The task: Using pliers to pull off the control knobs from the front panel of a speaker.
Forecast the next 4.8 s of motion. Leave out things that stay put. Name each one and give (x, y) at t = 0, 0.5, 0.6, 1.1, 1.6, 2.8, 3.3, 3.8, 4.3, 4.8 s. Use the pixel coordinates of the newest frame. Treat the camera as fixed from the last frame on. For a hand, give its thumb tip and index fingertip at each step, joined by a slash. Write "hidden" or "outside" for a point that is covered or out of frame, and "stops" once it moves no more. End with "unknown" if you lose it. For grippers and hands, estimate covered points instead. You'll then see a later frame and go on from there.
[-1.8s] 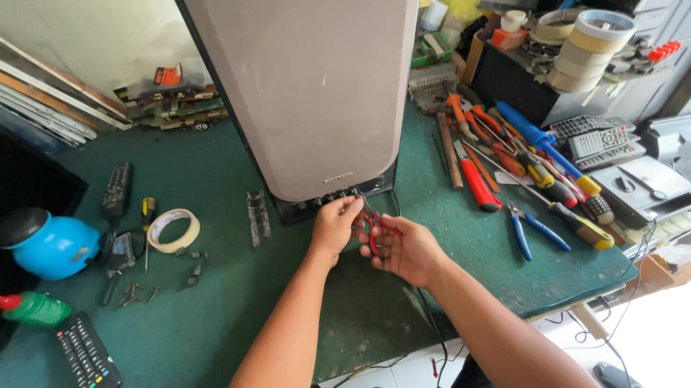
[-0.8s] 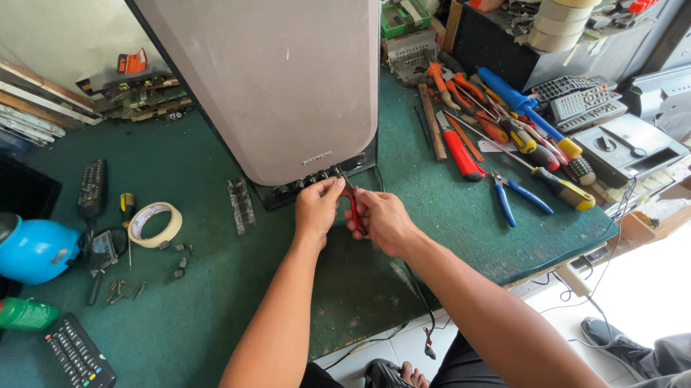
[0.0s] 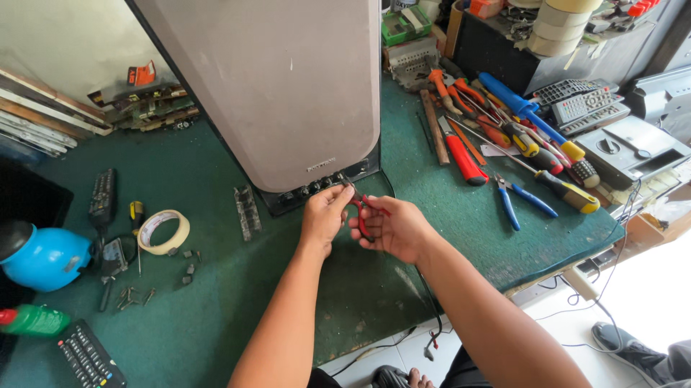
right hand: (369, 199)/(362, 215) (364, 199)/(360, 217) (363, 197)/(359, 216) (360, 197)/(358, 214) (362, 200)/(359, 219) (360, 197)/(359, 214) (364, 202)/(363, 220) (369, 197)/(361, 211) (368, 195)/(358, 209) (355, 196)/(355, 216)

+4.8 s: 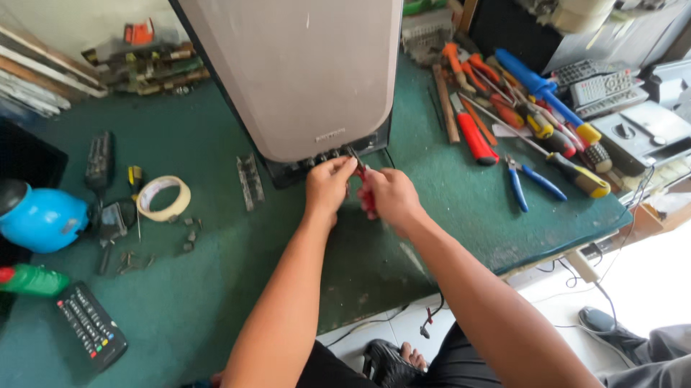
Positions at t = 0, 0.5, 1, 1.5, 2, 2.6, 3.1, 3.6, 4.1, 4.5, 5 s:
red-handled needle-nose pliers: (363, 175) (364, 182) (366, 176) (363, 174) (364, 175) (363, 174) (365, 180) (366, 176) (363, 176) (361, 188) (354, 180)
left hand: (356, 160)/(353, 160) (359, 163)/(357, 167) (359, 161)/(355, 158) (356, 165)/(358, 163) (357, 160)/(353, 160) (358, 158)/(353, 155) (362, 162)/(361, 166) (360, 160)/(358, 157) (357, 161)/(355, 158) (361, 163)/(359, 177) (350, 172)/(350, 170)
right hand: (361, 172)/(360, 192) (371, 178)/(366, 195) (373, 172)/(367, 190) (359, 195)/(377, 190) (376, 173)/(366, 188) (376, 170)/(365, 184) (359, 188)/(380, 205) (376, 173)/(366, 187) (368, 169)/(366, 188) (365, 183)/(361, 203) (365, 177)/(355, 191)

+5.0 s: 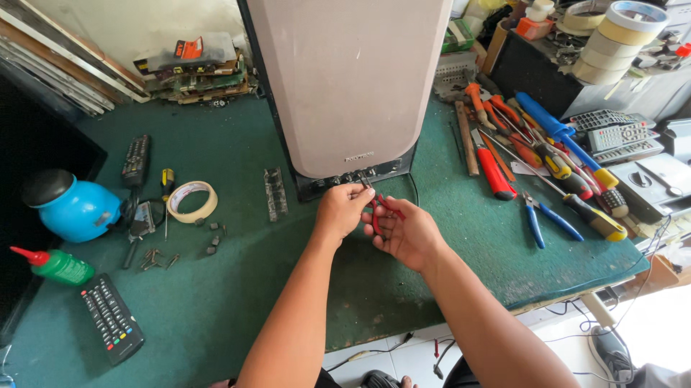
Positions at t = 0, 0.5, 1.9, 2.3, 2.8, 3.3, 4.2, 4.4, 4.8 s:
right hand: (388, 199)/(378, 212) (381, 196)/(374, 212) (390, 201)/(380, 212) (386, 195)/(376, 209) (378, 207)/(376, 221) (386, 197)/(376, 208) (386, 202)/(374, 217) (380, 201)/(371, 216) (363, 218)/(381, 234)

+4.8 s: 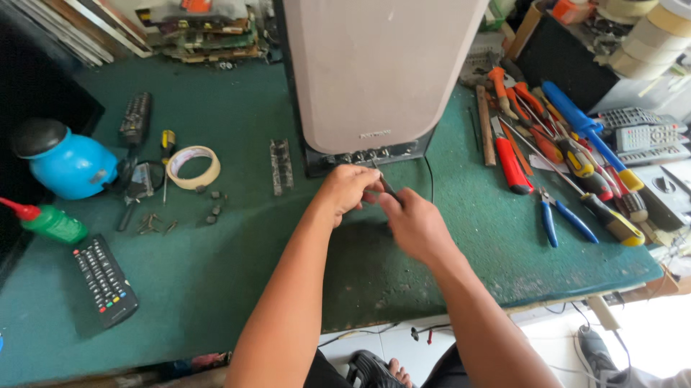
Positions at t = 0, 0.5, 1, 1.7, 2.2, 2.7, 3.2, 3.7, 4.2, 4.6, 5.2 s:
red-handled needle-nose pliers: (385, 186) (375, 188) (372, 185) (371, 182) (372, 197) (372, 187) (375, 186) (374, 185) (374, 182) (374, 184) (372, 196)
left hand: (378, 173)/(380, 177) (367, 169)/(368, 171) (367, 166)/(365, 165) (368, 166)/(366, 166) (369, 173)/(367, 176) (371, 165)/(368, 167) (371, 174)/(370, 175) (368, 174)/(368, 174) (369, 171)/(367, 171) (368, 170)/(367, 169) (362, 173)/(363, 176)
right hand: (376, 198)/(392, 216) (389, 183)/(376, 198) (388, 182)/(375, 196) (372, 182)/(367, 203) (382, 197)/(371, 205) (380, 184)/(369, 196) (374, 188)/(374, 202) (384, 187)/(374, 202) (382, 182)/(374, 198) (380, 182)/(374, 197) (381, 188)/(371, 206)

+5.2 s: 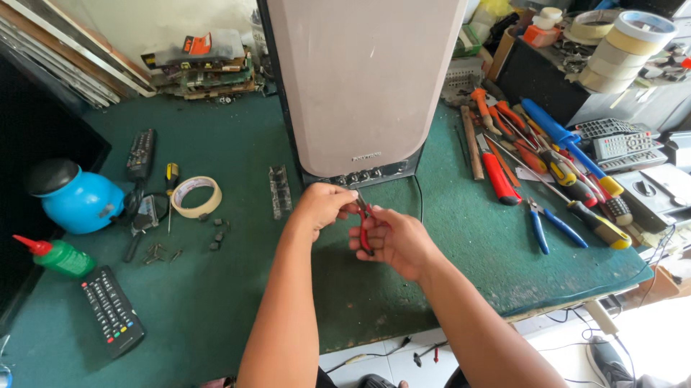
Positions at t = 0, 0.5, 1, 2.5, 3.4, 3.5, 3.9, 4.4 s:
red-handled needle-nose pliers: (366, 217) (357, 210) (385, 210) (461, 209) stops
left hand: (356, 195)/(357, 199) (353, 192)/(351, 193) (328, 195)/(321, 202) (342, 182)/(285, 129) (341, 180)/(284, 133) (341, 180)/(283, 134) (341, 180)/(284, 134) (343, 177)/(331, 176)
right hand: (374, 209)/(366, 227) (368, 205)/(359, 221) (394, 211)/(393, 229) (390, 164)/(373, 190) (369, 167)/(357, 194) stops

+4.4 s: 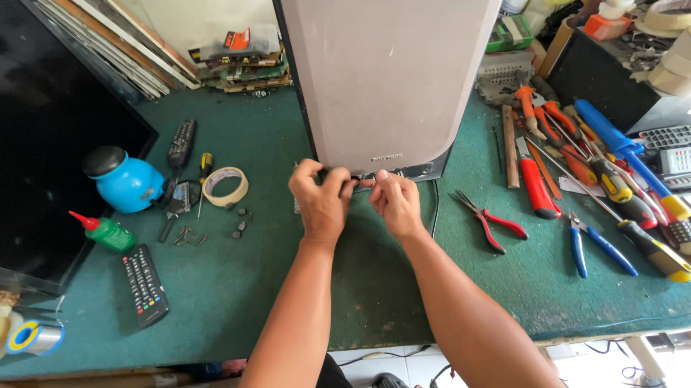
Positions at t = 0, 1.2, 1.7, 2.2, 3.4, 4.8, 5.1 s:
red-handled needle-nose pliers: (486, 218) (486, 218) (486, 218) (514, 205) (376, 218) (373, 212) (371, 211)
left hand: (358, 177)/(345, 175) (276, 184)/(272, 177) (293, 194)/(295, 191) (297, 188)/(294, 179) (362, 191)/(365, 197) (372, 198)/(367, 193) (369, 196)/(365, 191)
right hand: (382, 171)/(369, 199) (484, 152)/(454, 168) (492, 161)/(492, 179) (515, 220)/(528, 223) (386, 215)/(377, 232) (384, 209)/(373, 222) (383, 209)/(371, 222)

